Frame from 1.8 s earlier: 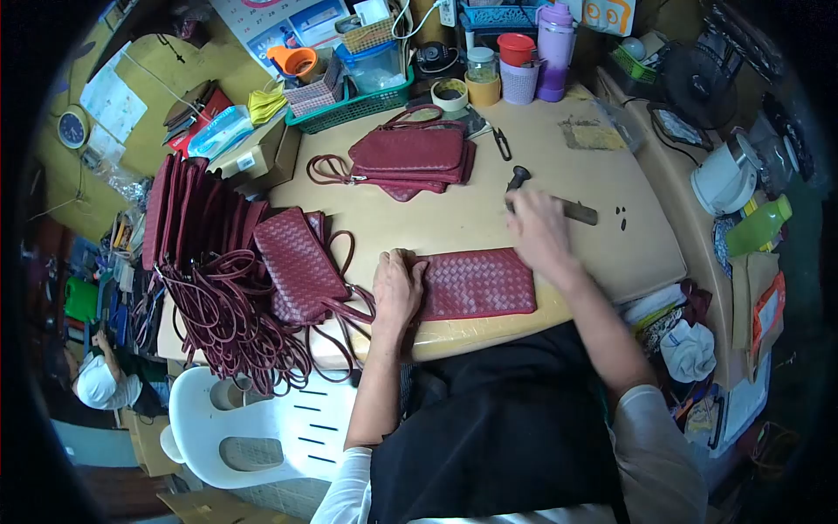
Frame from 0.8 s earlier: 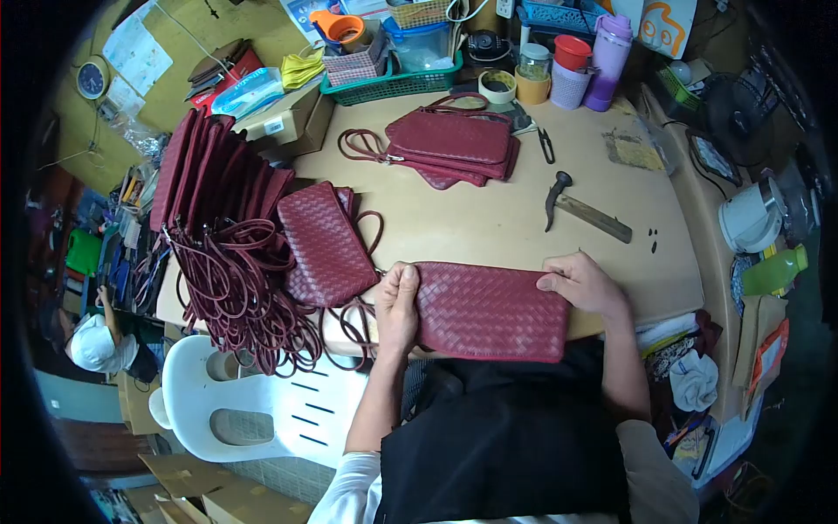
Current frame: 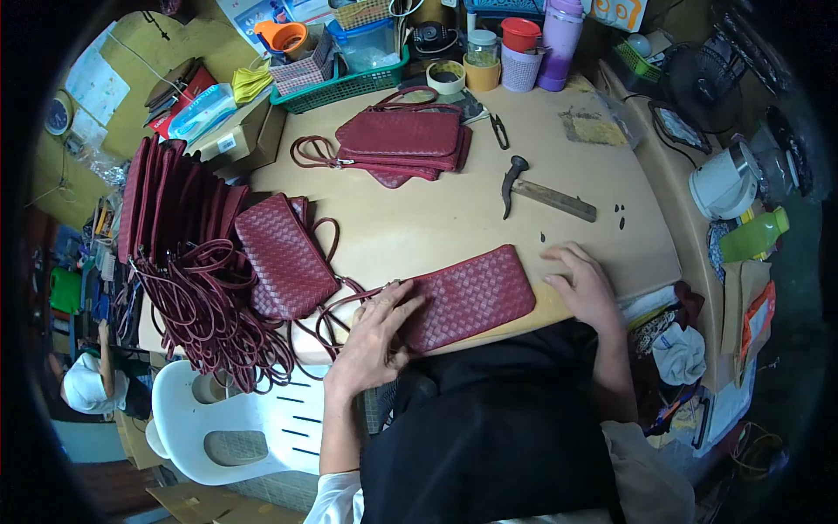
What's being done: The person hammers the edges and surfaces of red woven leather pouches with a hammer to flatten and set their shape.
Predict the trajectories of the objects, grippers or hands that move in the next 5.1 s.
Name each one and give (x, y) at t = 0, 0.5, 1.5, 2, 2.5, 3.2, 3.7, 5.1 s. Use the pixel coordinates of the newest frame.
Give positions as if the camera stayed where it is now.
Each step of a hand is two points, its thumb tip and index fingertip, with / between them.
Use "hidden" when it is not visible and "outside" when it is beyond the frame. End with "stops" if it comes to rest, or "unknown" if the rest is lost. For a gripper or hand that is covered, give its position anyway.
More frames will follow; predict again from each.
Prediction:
wooden-handled hammer: (541, 194) (541, 194) (541, 194) (549, 175) stops
red woven leather pouch: (463, 297) (426, 316) (268, 247) (281, 254) stops
red woven leather pouch: (399, 132) (399, 132) (399, 132) (399, 132) (479, 292) (474, 306) (468, 291) (458, 284)
left hand: (408, 357)/(427, 309) (353, 324)/(354, 308) (303, 280)/(302, 241) (427, 148)/(419, 132) (484, 316)/(491, 283) (415, 281)/(416, 271) (405, 296)/(389, 266) (515, 339)/(524, 288)
right hand: (543, 289)/(543, 262) (534, 251)/(531, 237) (560, 231)/(559, 211) (552, 221)/(557, 193) (558, 227)/(558, 222) (525, 281)/(536, 268) (522, 268)/(536, 234) (543, 185)/(554, 165)

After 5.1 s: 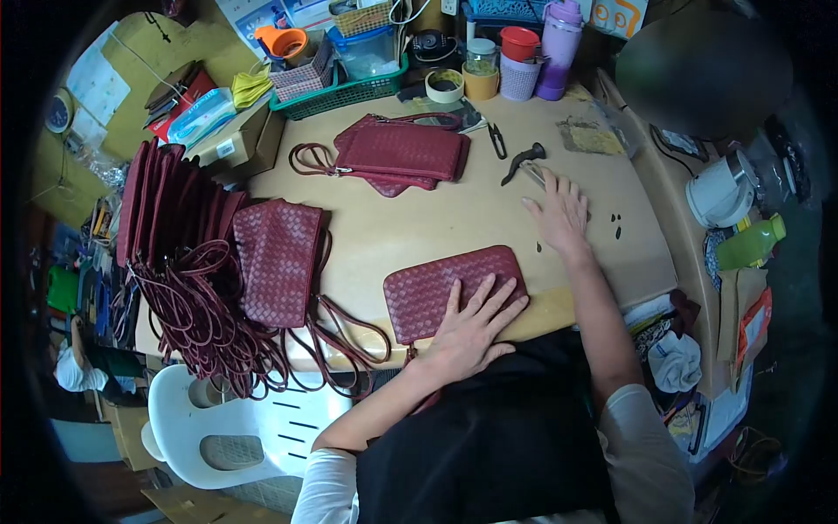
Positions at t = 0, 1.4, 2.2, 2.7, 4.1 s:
wooden-handled hammer: (545, 183) (557, 251) (459, 245) (466, 201) (589, 259)
left hand: (511, 349)/(520, 298) (499, 352)/(518, 313) (481, 347)/(480, 303) (479, 328)/(476, 285) (456, 306)/(454, 282)
right hand: (540, 195)/(551, 175) (546, 253)/(556, 242) (436, 248)/(447, 228) (453, 224)/(468, 211) (576, 260)/(586, 255)

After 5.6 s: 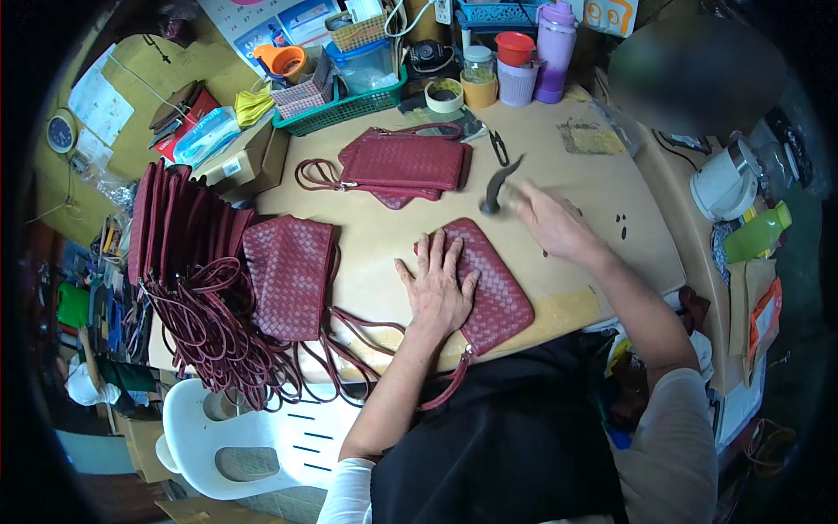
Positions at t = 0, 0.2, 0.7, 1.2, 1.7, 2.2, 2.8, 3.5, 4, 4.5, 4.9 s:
wooden-handled hammer: (530, 210) (551, 247) (570, 330) (575, 230) (557, 215) stops
red woven leather pouch: (477, 286) (476, 276) (479, 278) (480, 281) (476, 330) (505, 271) (292, 306) stops
red woven leather pouch: (406, 164) (406, 164) (406, 164) (406, 164) (406, 164) (406, 164) (400, 159) (463, 303) (475, 326) (475, 324) (492, 341)
left hand: (473, 271)/(454, 237) (469, 262)/(451, 231) (470, 262)/(450, 232) (456, 231)/(430, 207) (435, 286)/(440, 290) (388, 342)/(377, 325) (364, 429)/(362, 402) (328, 323)/(326, 315) (448, 345)/(440, 329) (400, 320)/(410, 311) (421, 335)/(422, 339)
right hand: (513, 214)/(522, 205) (533, 245)/(539, 234) (553, 329)/(564, 317) (553, 235)/(557, 212) (472, 313)/(493, 307) (525, 259)/(520, 226) (407, 192)/(409, 160) (517, 296)/(512, 277) (483, 265)/(486, 260) (540, 281)/(535, 273) (550, 284)/(545, 298)

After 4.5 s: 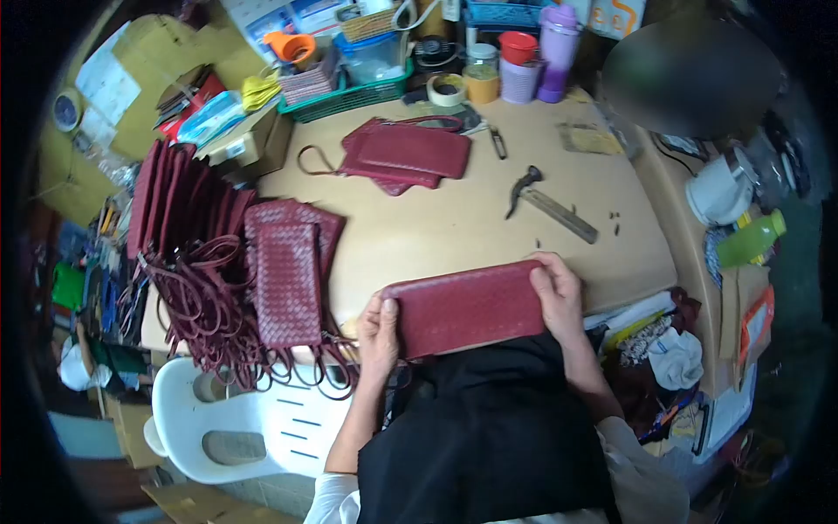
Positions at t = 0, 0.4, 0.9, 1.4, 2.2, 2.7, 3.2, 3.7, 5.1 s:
wooden-handled hammer: (553, 208) (553, 208) (553, 208) (553, 208) (553, 208) (553, 208) (553, 208) (553, 208) (465, 203)
red woven leather pouch: (466, 309) (482, 327) (459, 302) (461, 303) (471, 327) (459, 335) (462, 337) (473, 339) (476, 305)
left hand: (392, 300)/(403, 292) (412, 314)/(413, 319) (423, 330)/(410, 302) (420, 357)/(421, 329) (428, 358)/(430, 342) (436, 318)/(434, 310) (440, 316)/(438, 309) (450, 318)/(448, 310) (453, 308)/(442, 268)
right hand: (531, 268)/(527, 261) (542, 273)/(536, 288) (497, 299)/(513, 253) (514, 284)/(526, 258) (452, 312)/(457, 291) (449, 317)/(450, 293) (453, 316)/(457, 304) (455, 314)/(459, 307) (450, 225)/(466, 210)

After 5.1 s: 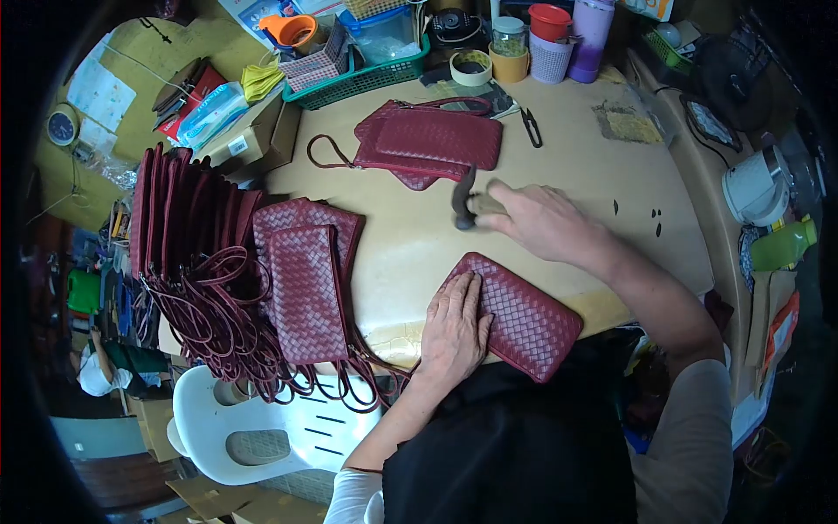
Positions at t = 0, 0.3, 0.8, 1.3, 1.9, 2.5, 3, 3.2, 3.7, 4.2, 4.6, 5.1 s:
wooden-handled hammer: (504, 207) (496, 217) (501, 220) (503, 231) (563, 223) (619, 281) (593, 236) (597, 247) (594, 264) (579, 233) (539, 241) (476, 221)
red woven leather pouch: (512, 314) (512, 316) (512, 316) (511, 316) (511, 313) (484, 282) stops
right hand: (487, 232)/(504, 213) (482, 240)/(496, 221) (485, 235)/(498, 222) (485, 241)/(501, 224) (545, 235)/(557, 230) (605, 273)/(611, 261) (574, 250)/(586, 237) (580, 254)/(593, 245) (575, 264)/(586, 252) (559, 243)/(575, 232) (519, 233)/(530, 218) (457, 224)/(469, 209)

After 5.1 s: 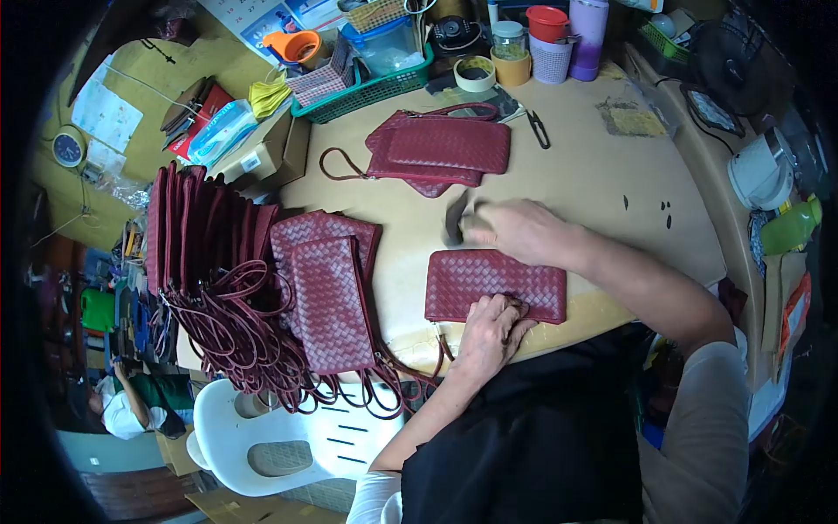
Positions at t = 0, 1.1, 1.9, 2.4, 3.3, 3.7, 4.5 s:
wooden-handled hammer: (492, 224) (599, 257) (580, 220) stops
red woven leather pouch: (496, 286) (496, 287) (500, 296) (542, 336) (503, 319) (515, 309) (337, 286)
left hand: (530, 325)/(522, 310) (529, 324)/(521, 307) (530, 321)/(526, 309) (488, 355)/(468, 345) (462, 347)/(397, 276) (463, 353)/(491, 374) (346, 353)/(357, 347)
right hand: (474, 228)/(484, 213) (585, 265)/(597, 252) (541, 341)/(551, 304) (587, 266)/(589, 271) (590, 272)/(552, 253) (578, 255)/(569, 262) (519, 312)/(514, 308)

